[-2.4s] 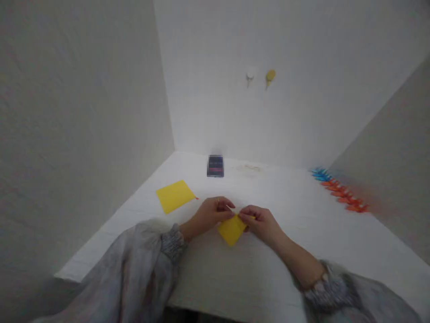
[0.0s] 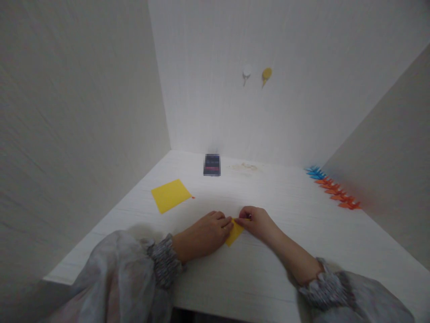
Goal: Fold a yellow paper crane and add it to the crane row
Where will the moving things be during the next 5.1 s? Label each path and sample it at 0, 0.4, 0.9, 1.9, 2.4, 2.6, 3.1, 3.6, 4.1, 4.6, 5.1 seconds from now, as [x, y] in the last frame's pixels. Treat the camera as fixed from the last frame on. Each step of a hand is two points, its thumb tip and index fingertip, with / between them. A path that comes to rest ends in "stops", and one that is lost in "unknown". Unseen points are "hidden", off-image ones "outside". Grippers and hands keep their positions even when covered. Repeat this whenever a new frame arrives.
right hand: [238, 219]/[240, 222] [237, 220]/[240, 222] [240, 219]/[242, 222] [252, 216]/[248, 214] [251, 223]/[244, 222] [251, 225]/[246, 225] [255, 223]/[246, 219] [256, 230]/[242, 221] [254, 230]/[243, 222] [256, 230]/[244, 222] [256, 224]/[248, 221]

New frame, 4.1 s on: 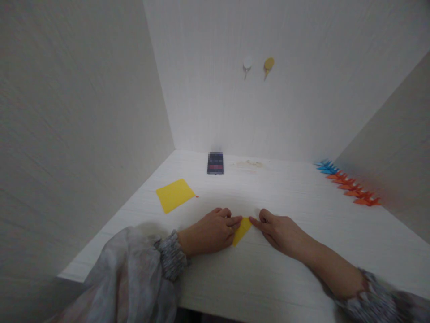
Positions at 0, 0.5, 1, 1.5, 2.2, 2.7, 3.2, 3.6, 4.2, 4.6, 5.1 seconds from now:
left hand: [237, 236]/[243, 228] [236, 236]/[244, 225] [236, 235]/[243, 227] [239, 230]/[248, 221] [239, 232]/[249, 222] [238, 233]/[248, 223] [239, 232]/[249, 223] [239, 232]/[250, 223] [239, 233]/[245, 224] stops

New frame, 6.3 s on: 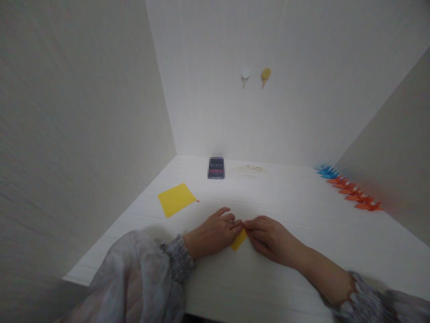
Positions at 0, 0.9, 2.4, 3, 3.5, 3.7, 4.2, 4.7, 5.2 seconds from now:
folded yellow origami paper: [239, 238] [236, 234] [237, 235] [240, 231] [243, 218] [240, 218] [235, 226] [233, 228] [236, 225]
left hand: [239, 234]/[243, 230] [229, 224]/[236, 219] [235, 227]/[232, 228] [227, 232]/[245, 224] [237, 215]/[240, 203] [236, 213]/[237, 200] [235, 214]/[236, 202] [233, 213]/[235, 201] [233, 211]/[235, 198]
right hand: [253, 238]/[243, 237] [254, 238]/[245, 239] [251, 241]/[242, 226] [241, 248]/[234, 224] [256, 208]/[249, 214] [246, 208]/[243, 210] [241, 219]/[236, 215] [245, 225]/[233, 217] [246, 220]/[238, 219]

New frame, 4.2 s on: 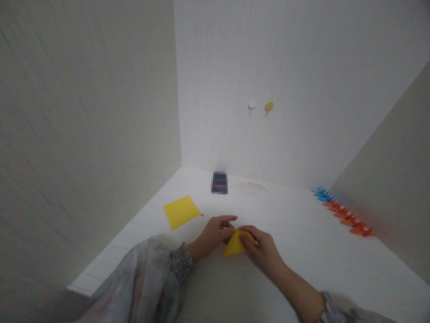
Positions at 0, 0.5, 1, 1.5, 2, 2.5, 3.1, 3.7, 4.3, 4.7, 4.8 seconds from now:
right hand: [242, 236]/[238, 232] [246, 242]/[235, 233] [247, 237]/[240, 235] [247, 238]/[239, 236] [248, 238]/[239, 236] [248, 231]/[238, 228] [240, 237]/[237, 240] stops

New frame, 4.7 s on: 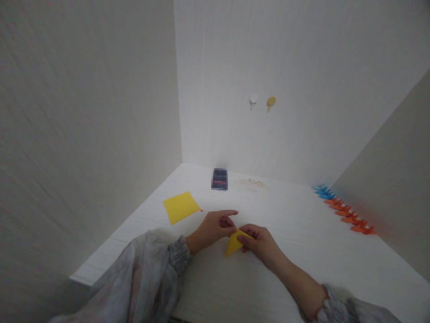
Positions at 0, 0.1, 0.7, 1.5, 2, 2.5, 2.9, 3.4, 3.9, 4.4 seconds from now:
left hand: [237, 231]/[238, 213] [238, 232]/[238, 213] [238, 235]/[239, 216] [235, 237]/[238, 223] [236, 242]/[239, 234] [236, 249]/[243, 247] [236, 255]/[241, 249] [237, 251]/[238, 252] [236, 252]/[237, 248] [235, 254]/[236, 248]
right hand: [238, 236]/[236, 236] [238, 236]/[236, 236] [238, 235]/[237, 238] [239, 239]/[239, 243] [241, 241]/[237, 239] [243, 243]/[237, 238] [244, 246]/[236, 240] stops

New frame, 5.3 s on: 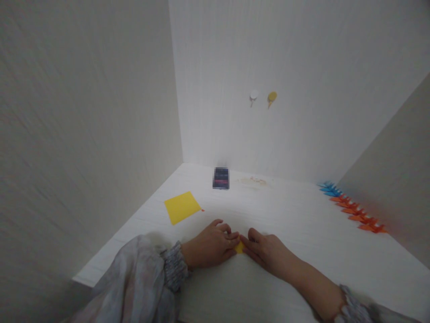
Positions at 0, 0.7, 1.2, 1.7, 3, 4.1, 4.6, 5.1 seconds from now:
right hand: [246, 249]/[240, 240] [246, 259]/[237, 236] [251, 257]/[241, 241] [257, 257]/[247, 251] [263, 257]/[256, 258] [247, 259]/[237, 239] [261, 266]/[250, 253] [268, 267]/[255, 256]

